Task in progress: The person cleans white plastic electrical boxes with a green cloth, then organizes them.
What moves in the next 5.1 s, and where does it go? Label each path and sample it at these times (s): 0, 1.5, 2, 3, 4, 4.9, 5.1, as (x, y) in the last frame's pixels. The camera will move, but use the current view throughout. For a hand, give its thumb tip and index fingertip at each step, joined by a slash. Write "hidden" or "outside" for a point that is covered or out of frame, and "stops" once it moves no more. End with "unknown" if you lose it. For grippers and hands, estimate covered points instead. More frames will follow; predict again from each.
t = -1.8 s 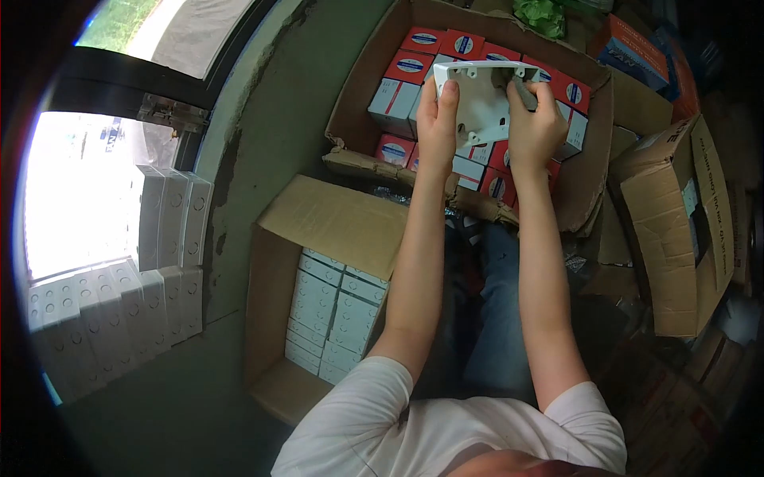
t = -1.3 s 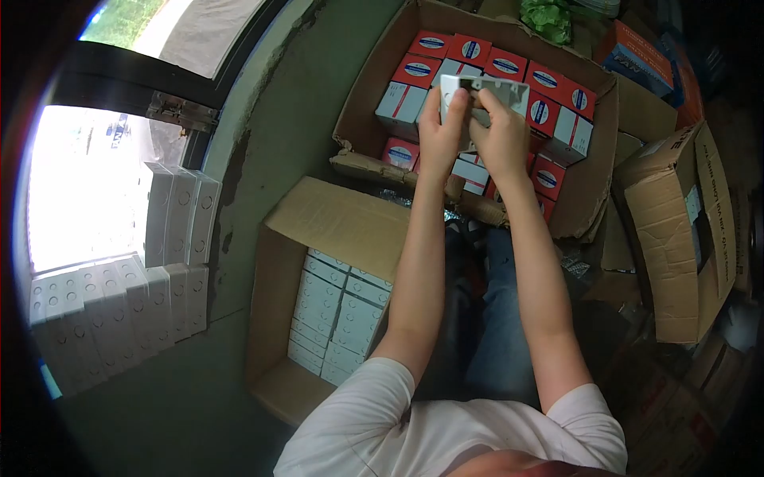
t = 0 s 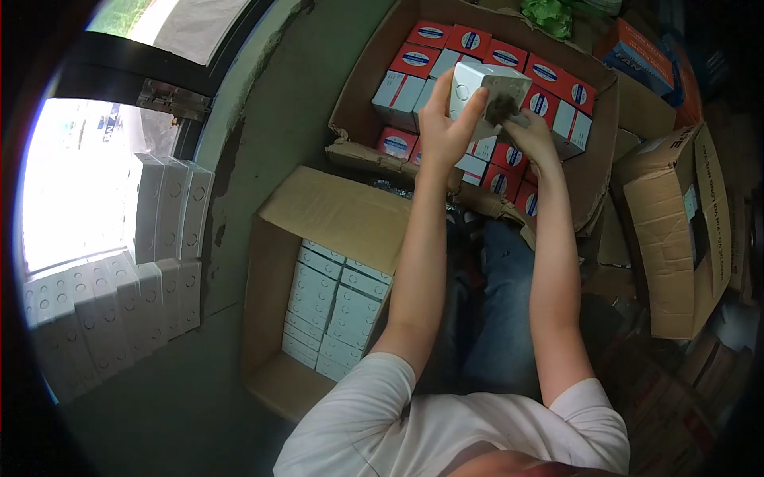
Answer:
white plastic electrical box: (487, 98) (492, 107) (493, 100) (493, 103) (487, 103) (74, 240) (102, 246)
green cleaning cloth: (503, 109) (512, 113) (522, 94) (476, 88) (500, 112) (479, 170) (478, 203)
left hand: (486, 95)/(467, 73) (464, 80)/(466, 74) (456, 74)/(469, 73) (455, 76)/(465, 77) (459, 84)/(457, 76) (112, 265)/(69, 242) (115, 245)/(87, 228)
right hand: (502, 121)/(506, 112) (499, 127)/(530, 80) (499, 94)/(539, 76) (460, 113)/(461, 106) (523, 90)/(501, 110) (493, 158)/(488, 163) (516, 173)/(491, 172)

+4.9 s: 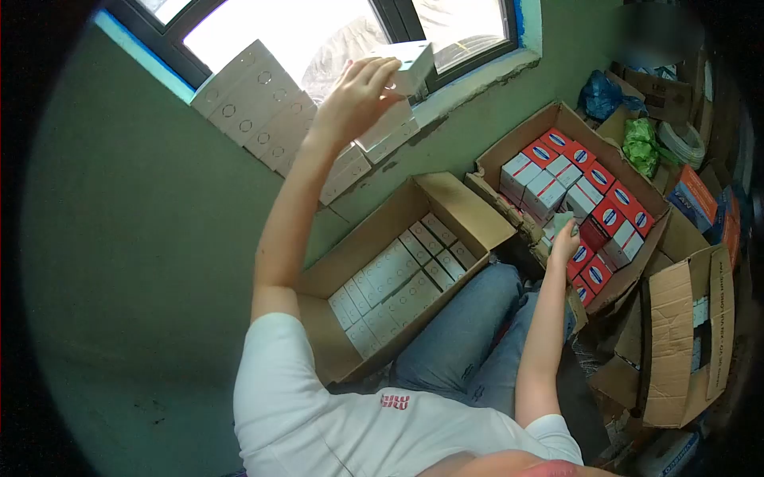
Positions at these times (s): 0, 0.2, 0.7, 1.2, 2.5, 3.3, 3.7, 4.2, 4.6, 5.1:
white plastic electrical box: (400, 68) (370, 90) (344, 95) hidden hidden hidden hidden hidden hidden hidden
green cleaning cloth: (559, 225) (551, 247) (561, 247) (563, 224) (546, 234) (568, 222) (582, 219) (572, 206) (572, 224) (574, 223)
left hand: (400, 98)/(398, 65) (379, 98)/(374, 75) (354, 110)/(360, 80) (359, 116)/(366, 78) (311, 98)/(288, 70) (572, 236)/(563, 210) (575, 209)/(575, 210) (566, 199)/(564, 200) (562, 223)/(564, 212) (567, 202)/(565, 209)
right hand: (570, 218)/(565, 226) (581, 232)/(566, 230) (572, 236)/(567, 234) (571, 226)/(572, 225) (566, 223)/(564, 226) (577, 225)/(585, 204) (595, 213)/(603, 202) (593, 210)/(595, 198) (571, 235)/(581, 223) (587, 217)/(585, 214)

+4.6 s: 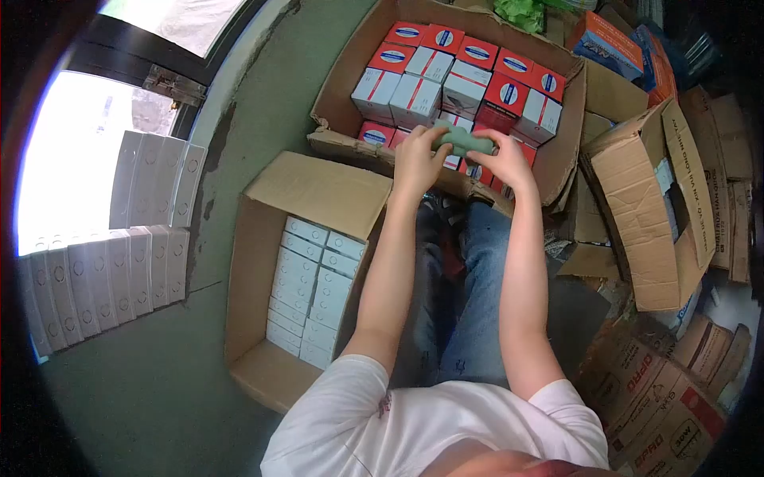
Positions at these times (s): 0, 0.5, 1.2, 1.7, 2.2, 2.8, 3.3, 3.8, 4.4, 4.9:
green cleaning cloth: (463, 141) (465, 146) (461, 192) (470, 141) (465, 139) (453, 84) (445, 89) (428, 96) (426, 99) (436, 88)
white plastic electrical box: (339, 262) (339, 262) (339, 262) (339, 262) (345, 264) (369, 120) (449, 85) (437, 76) (422, 67) (441, 72)
left hand: (449, 147)/(445, 131) (442, 122)/(444, 128) (424, 188)/(443, 182) (332, 252)/(332, 239) (347, 263)/(338, 250) (358, 100)/(350, 107) (403, 73)/(433, 87) (373, 73)/(423, 81) (368, 74)/(415, 74) (393, 69)/(434, 83)
right hand: (469, 154)/(475, 130) (481, 134)/(476, 126) (461, 183)/(442, 162) (471, 135)/(463, 131) (463, 131)/(455, 128) (465, 80)/(463, 69) (455, 104)/(446, 85) (439, 119)/(422, 101) (443, 124)/(424, 101) (459, 114)/(442, 84)

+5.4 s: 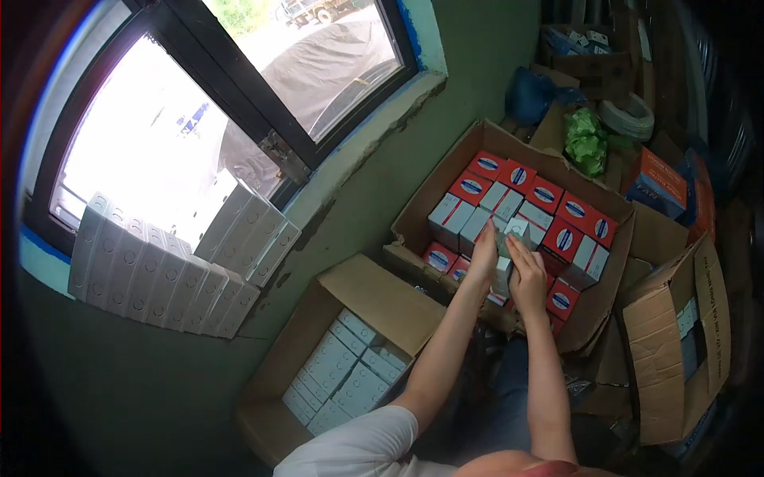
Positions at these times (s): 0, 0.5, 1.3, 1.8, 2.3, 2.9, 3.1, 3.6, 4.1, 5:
green cleaning cloth: (511, 243) (548, 240) (507, 232) (491, 237) (507, 234) (532, 237) (507, 242) (516, 231) (525, 236) (541, 232)
white plastic electrical box: (512, 238) (523, 274) (496, 239) (504, 231) (511, 234) (518, 257) (503, 244) (500, 239) (502, 241) (519, 256)
left hand: (482, 220)/(498, 229) (526, 263)/(527, 252) (453, 223)/(482, 233) (449, 222)/(480, 223) (466, 216)/(491, 222) (519, 257)/(523, 246) (497, 236)/(505, 239) (464, 215)/(483, 245) (458, 211)/(478, 245) (518, 242)/(521, 245)
right hand: (518, 263)/(509, 238) (552, 255)/(557, 233) (510, 261)/(506, 231) (495, 264)/(491, 235) (517, 255)/(511, 227) (536, 255)/(535, 233) (517, 259)/(513, 231) (517, 256)/(517, 221) (529, 259)/(530, 224) (544, 251)/(547, 225)

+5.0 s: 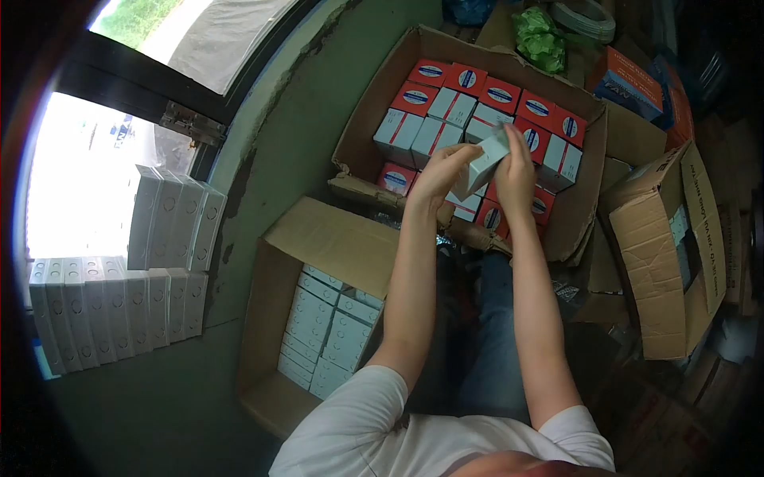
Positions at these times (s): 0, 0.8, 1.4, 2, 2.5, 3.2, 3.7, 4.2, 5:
green cleaning cloth: (503, 134) (475, 139) (447, 145) (486, 137) (506, 143) (449, 146) (484, 133) (488, 131) (446, 150)
white plastic electrical box: (481, 163) (458, 154) (448, 151) (460, 148) (484, 163) (454, 153) (454, 147) (463, 158) (468, 144)
left hand: (477, 148)/(481, 150) (417, 125)/(437, 147) (412, 126)/(432, 152) (419, 122)/(431, 156) (483, 161)/(486, 158) (389, 134)/(417, 155) (394, 134)/(415, 153) (422, 128)/(446, 135) (405, 131)/(441, 128)
right hand: (511, 155)/(509, 125) (484, 160)/(479, 128) (465, 172)/(459, 131) (490, 165)/(499, 123) (506, 163)/(506, 138) (470, 173)/(457, 135) (490, 161)/(486, 122) (492, 156)/(493, 121) (468, 168)/(454, 140)

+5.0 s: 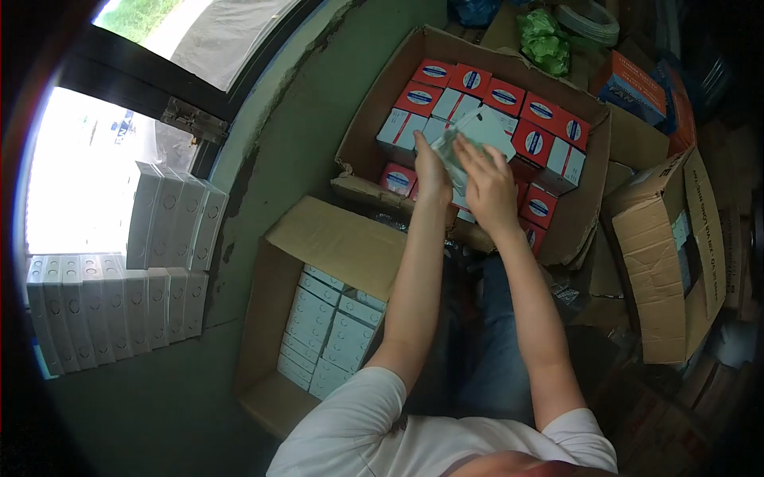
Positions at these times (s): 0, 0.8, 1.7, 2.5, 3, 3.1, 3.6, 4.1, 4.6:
green cleaning cloth: (452, 151) (445, 155) (458, 158) (454, 168) (461, 164) (469, 157) (460, 162) (454, 172) (474, 161)
white plastic electrical box: (474, 145) (473, 153) (460, 156) (463, 161) (453, 146) (453, 147) (452, 143) stops
left hand: (411, 131)/(447, 129) (426, 134)/(447, 128) (420, 133)/(446, 127) (426, 136)/(450, 132) (413, 130)/(433, 120) (415, 131)/(435, 122) (408, 135)/(428, 123) stops
right hand: (475, 170)/(461, 142) (476, 181)/(457, 147) (488, 180)/(466, 147) (482, 191)/(457, 161) (480, 188)/(461, 155) (486, 182)/(471, 150) (476, 189)/(458, 156) (486, 188)/(461, 158) (494, 183)/(480, 144)

